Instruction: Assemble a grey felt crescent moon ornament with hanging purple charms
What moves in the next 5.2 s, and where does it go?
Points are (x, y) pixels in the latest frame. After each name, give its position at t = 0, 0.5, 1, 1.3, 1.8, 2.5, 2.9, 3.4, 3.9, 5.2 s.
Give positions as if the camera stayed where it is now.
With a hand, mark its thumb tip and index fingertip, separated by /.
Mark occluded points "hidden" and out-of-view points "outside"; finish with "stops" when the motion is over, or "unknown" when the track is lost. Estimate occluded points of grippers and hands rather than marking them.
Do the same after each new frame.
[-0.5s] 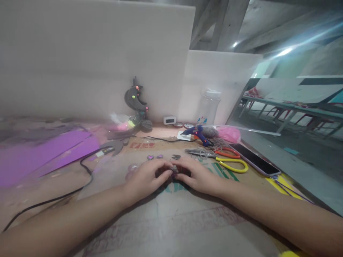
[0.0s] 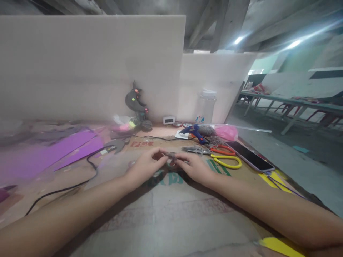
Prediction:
purple and grey felt charm strand: (171, 156) (171, 158) (171, 158) (172, 161) (172, 162) (172, 163) (172, 164) (171, 166) (173, 161) (172, 163)
small thread snips: (171, 155) (171, 155) (171, 155) (171, 155) (171, 155) (171, 155) (171, 155) (171, 155) (171, 155) (183, 150)
left hand: (167, 159)/(170, 159) (167, 159)/(168, 151) (168, 162)/(170, 153) (169, 164)/(172, 155) (170, 161)/(170, 162) (172, 161)/(169, 167) (171, 160)/(169, 167) (162, 151)/(164, 157) (170, 163)/(173, 164) (171, 163)/(168, 166)
right hand: (175, 162)/(169, 165) (177, 159)/(171, 155) (175, 161)/(176, 164) (175, 163)/(174, 164) (176, 163)/(174, 164) (176, 164)/(174, 164) (176, 165)/(174, 165) (176, 163)/(175, 163) (176, 161)/(175, 161) (188, 148)/(181, 147)

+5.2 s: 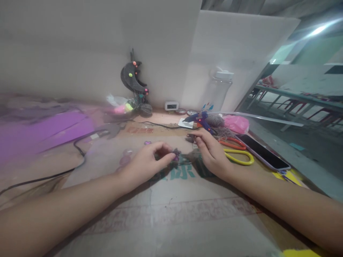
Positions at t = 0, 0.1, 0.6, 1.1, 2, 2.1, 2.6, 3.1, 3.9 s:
small thread snips: (191, 140) (191, 141) (183, 151) (183, 150) (187, 147) (187, 147) (184, 151) (185, 149) (186, 148)
right hand: (197, 138)/(188, 136) (194, 143)/(184, 138) (187, 155)/(179, 145) (186, 155)/(180, 145) (187, 152)/(180, 143) (187, 151)/(180, 143) (186, 154)/(179, 147) stops

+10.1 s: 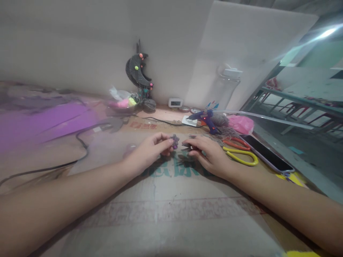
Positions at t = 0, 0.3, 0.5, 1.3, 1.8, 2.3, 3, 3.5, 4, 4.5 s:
purple and grey felt charm strand: (175, 141) (176, 143) (179, 147) (182, 157) (182, 155) (181, 152) (174, 164) (173, 163) stops
small thread snips: (190, 148) (187, 144) (190, 151) hidden hidden (194, 154) (190, 139) (143, 119) (127, 129) (127, 129)
left hand: (177, 141)/(171, 145) (176, 142)/(171, 147) (178, 147)/(174, 150) (182, 156)/(187, 150) (182, 160)/(188, 158) (177, 149)/(178, 150) (174, 151)/(181, 150) (179, 161)/(185, 162) (156, 140)/(162, 146) (140, 125)/(138, 130)
right hand: (189, 152)/(182, 145) (188, 146)/(182, 139) (191, 143)/(185, 139) (187, 153)/(185, 156) (186, 153)/(183, 156) (191, 139)/(186, 146) (195, 140)/(193, 143) (152, 126)/(146, 121) (197, 135)/(191, 135) (196, 141)/(193, 145)

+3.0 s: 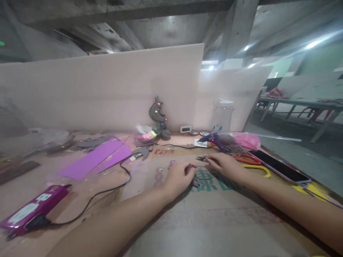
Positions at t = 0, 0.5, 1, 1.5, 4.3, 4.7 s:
small thread snips: (204, 159) (165, 147) (155, 153) stops
grey felt crescent: (141, 153) (141, 153) (141, 153) (141, 153) (141, 153) (147, 146)
left hand: (193, 170)/(198, 168) (199, 178)/(203, 178) (179, 163)/(184, 166) (163, 152)/(162, 156) (144, 142)/(143, 140) unknown
right hand: (208, 159)/(207, 162) (172, 151)/(167, 148) (208, 155)/(204, 155) (209, 160)/(207, 164) (215, 162)/(222, 172) (214, 165)/(221, 175)

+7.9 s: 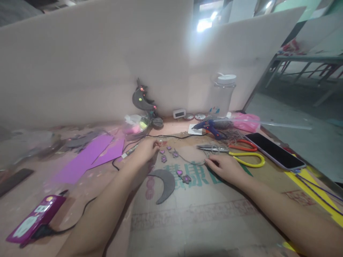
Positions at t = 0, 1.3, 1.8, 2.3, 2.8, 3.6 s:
purple and grey felt charm strand: (184, 176) (184, 162) (181, 154) stops
left hand: (159, 147)/(161, 147) (183, 159)/(184, 156) (168, 142)/(168, 140) (162, 151)/(161, 153) (169, 148)/(167, 148) (176, 157)/(176, 155)
right hand: (206, 160)/(211, 168) (218, 148)/(217, 145) (216, 149)/(215, 148) (215, 151)/(213, 151) (215, 152)/(212, 153) (214, 153)/(211, 153)

